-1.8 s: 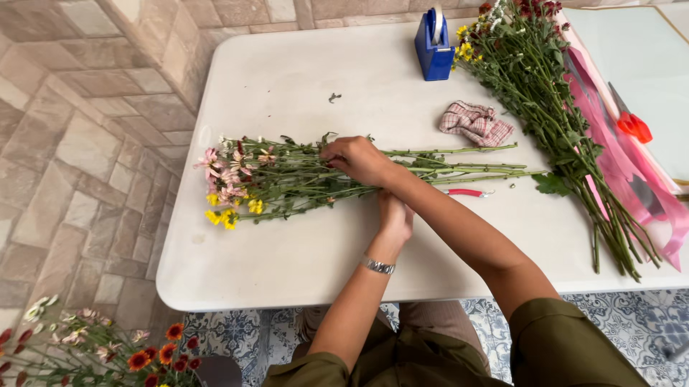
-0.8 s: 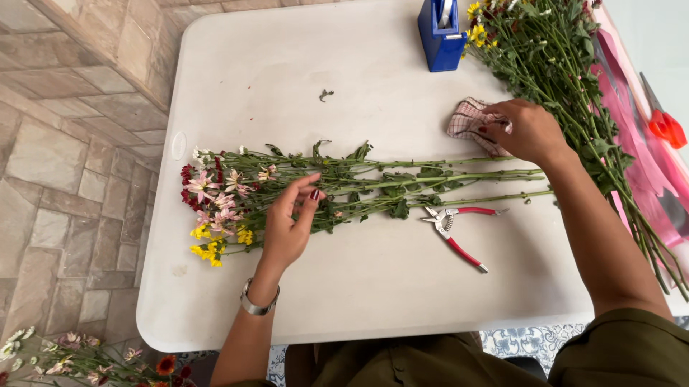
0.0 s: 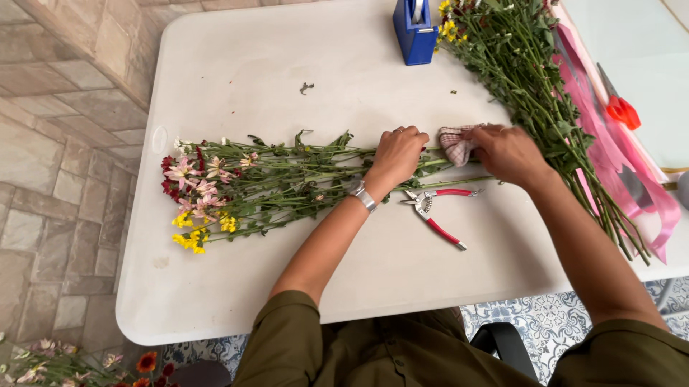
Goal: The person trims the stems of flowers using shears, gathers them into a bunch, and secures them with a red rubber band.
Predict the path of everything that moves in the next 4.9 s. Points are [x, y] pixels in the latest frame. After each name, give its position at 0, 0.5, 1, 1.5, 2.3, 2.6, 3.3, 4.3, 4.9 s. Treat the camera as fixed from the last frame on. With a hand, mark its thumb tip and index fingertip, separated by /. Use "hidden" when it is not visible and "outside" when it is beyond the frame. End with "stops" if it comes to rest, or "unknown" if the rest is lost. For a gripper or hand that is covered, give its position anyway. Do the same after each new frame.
red and white checked cloth: [455, 144] [446, 138] [479, 130] [518, 109] [476, 155] [503, 136] [448, 157] [487, 159] [462, 168]
pink chrysanthemum stem: [323, 174] [323, 174] [323, 174] [323, 174] [319, 166] [320, 160] [317, 157] [315, 147] [316, 153]
left hand: [415, 151]/[424, 145] [408, 150]/[413, 143] [402, 146]/[408, 137] [404, 141]/[406, 135] [426, 158]/[428, 155] [427, 154]/[426, 150] [417, 142]/[417, 139] [430, 175]/[426, 164] [420, 188]/[425, 178]
right hand: [475, 149]/[470, 139] [454, 144]/[452, 129] [490, 143]/[482, 123] [532, 124]/[523, 100] [491, 159]/[478, 140] [519, 141]/[511, 119] [462, 155]/[453, 141] [497, 162]/[495, 148] [470, 175]/[460, 152]

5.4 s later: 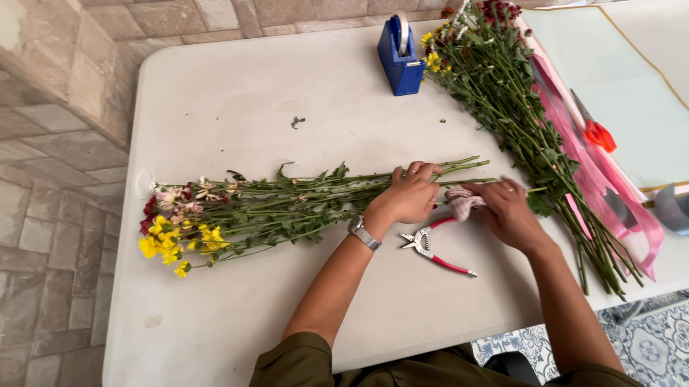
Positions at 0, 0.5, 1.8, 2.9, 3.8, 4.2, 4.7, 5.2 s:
red and white checked cloth: [462, 201] [498, 194] [412, 146] [433, 145] stops
red-handled pruning shears: [431, 244] [431, 244] [431, 244] [431, 244] [430, 235] [416, 226] [369, 196] [356, 216]
white chrysanthemum stem: [307, 182] [321, 165] stops
yellow chrysanthemum stem: [323, 215] [330, 233] [321, 216] stops
dark red chrysanthemum stem: [307, 201] [325, 188] stops
left hand: [429, 207]/[429, 206] [415, 203]/[418, 212] [373, 252]/[370, 248] [249, 216]/[276, 188] [275, 223]/[276, 198] [290, 210]/[281, 192] [294, 204]/[286, 199] [283, 198]/[277, 192]
right hand: [474, 207]/[465, 185] [518, 199]/[504, 178] [432, 159]/[416, 147] [428, 276]/[420, 217] [448, 274]/[443, 214] [436, 254]/[427, 212] [387, 228]/[386, 182] [381, 245]/[364, 195]

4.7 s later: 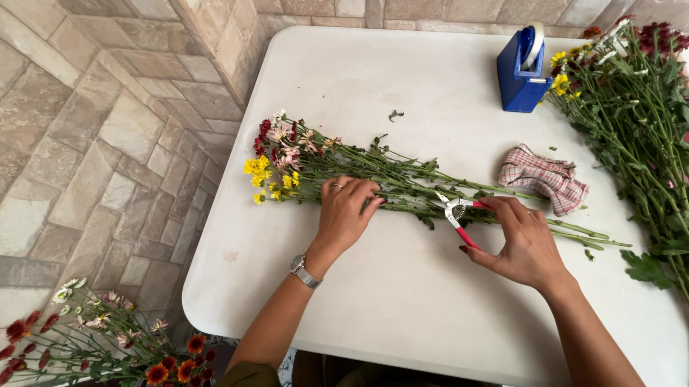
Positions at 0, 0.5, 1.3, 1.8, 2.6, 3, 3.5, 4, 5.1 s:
red-handled pruning shears: [459, 213] [439, 228] [443, 215] [477, 219] [456, 232] [455, 233] [461, 231] [452, 231] [558, 241]
pink chrysanthemum stem: [420, 186] [420, 186] [426, 182] [429, 181] [431, 187] stops
left hand: [381, 199]/[375, 192] [374, 191]/[369, 184] [427, 197]/[425, 178] [415, 188]/[418, 188] [418, 191]/[416, 174] [417, 192]/[398, 175] [418, 193]/[413, 178] [423, 195]/[415, 191] [389, 139]/[373, 114]
right hand: [468, 251]/[481, 203] [456, 265]/[454, 211] [460, 250]/[455, 198] [485, 255]/[490, 213] [483, 246]/[435, 238] [475, 249]/[444, 239] [482, 247]/[450, 239] [471, 245]/[435, 235] [588, 276]/[531, 241]

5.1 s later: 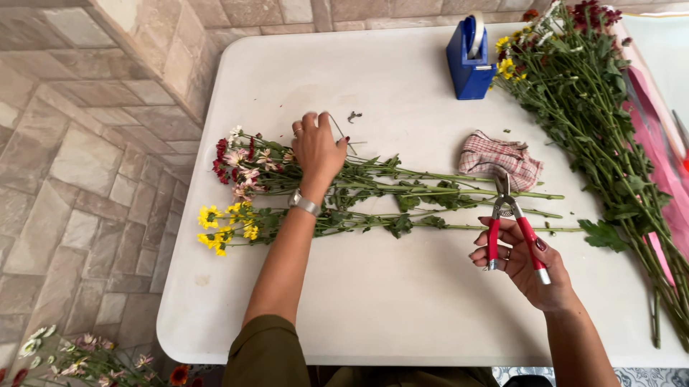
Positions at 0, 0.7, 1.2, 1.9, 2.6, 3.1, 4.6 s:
red-handled pruning shears: [509, 218] [453, 208] [432, 211] [439, 201] [429, 201] [459, 191] [478, 206]
left hand: [345, 140]/[326, 117] [387, 196]/[390, 192] [382, 187]/[386, 184] [379, 181]/[384, 184] [379, 184]/[384, 184] [377, 185]/[382, 185] [409, 186]/[413, 174]
right hand: [536, 248]/[486, 222] [453, 250]/[465, 205] [444, 239]/[453, 193] [447, 229]/[463, 187] [442, 225]/[447, 191] [460, 228]/[483, 185] [483, 242]/[506, 195]

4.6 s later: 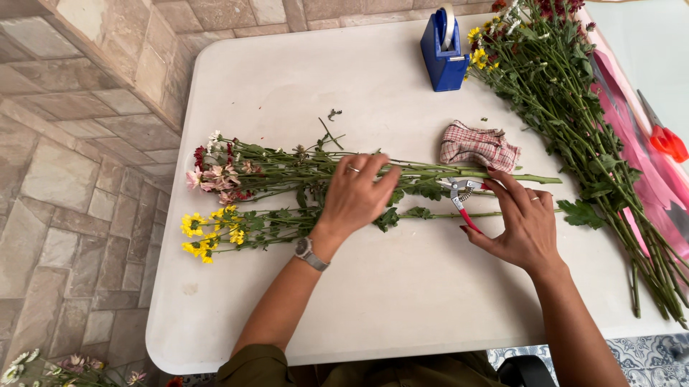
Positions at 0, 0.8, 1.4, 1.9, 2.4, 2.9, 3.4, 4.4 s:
red-handled pruning shears: [462, 193] [463, 195] [485, 210] [479, 187] [509, 174] [504, 172] [505, 175] [462, 211]
pink chrysanthemum stem: [377, 172] [377, 171] [359, 154] [355, 156] [340, 160] [339, 160] [339, 160] [320, 167]
left hand: [393, 179]/[396, 166] [405, 173]/[421, 163] [382, 140]/[395, 136] [409, 166]/[390, 138] [400, 160]/[383, 153] [398, 161]/[384, 157] [396, 163]/[387, 161] [412, 185]/[409, 174]
right hand: [469, 229]/[487, 181] [470, 221]/[486, 182] [475, 232]/[492, 191] [475, 205]/[478, 170] [505, 187]/[509, 162] [499, 185]/[502, 162] [498, 189]/[498, 169] [466, 246]/[464, 201]

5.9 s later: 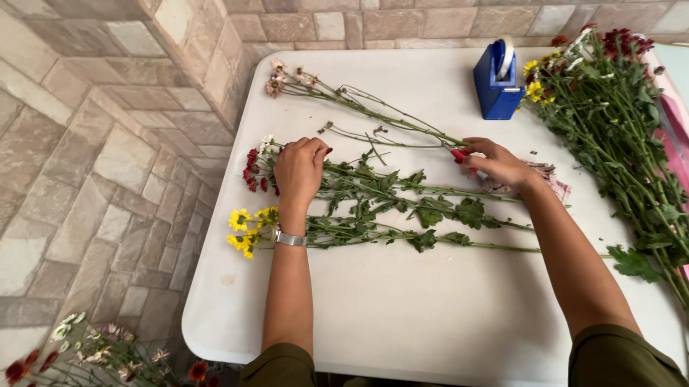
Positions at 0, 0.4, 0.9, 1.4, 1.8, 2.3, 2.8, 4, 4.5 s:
red-handled pruning shears: [461, 156] [427, 199] [421, 210] [455, 215] [454, 212] [443, 212] [470, 209] [418, 221] [409, 221]
pink chrysanthemum stem: [377, 114] [391, 119] stops
white chrysanthemum stem: [404, 183] [388, 193] [394, 199] [436, 188] [425, 171] [414, 168] [430, 154] [405, 177] [403, 188]
left hand: [327, 149]/[325, 157] [280, 144]/[282, 145] [288, 143]/[271, 146] [321, 185]/[331, 200] [364, 166]/[362, 152] [374, 171]/[354, 150] [369, 166]/[371, 159] [374, 167]/[380, 159] [369, 173]/[376, 166]
right hand: [455, 165]/[455, 157] [426, 212]/[424, 194] [428, 238]/[424, 200] [452, 244]/[457, 200] [452, 243]/[454, 191] [437, 247]/[449, 190] [465, 238]/[463, 194] [424, 262]/[420, 195] [415, 261]/[409, 197]

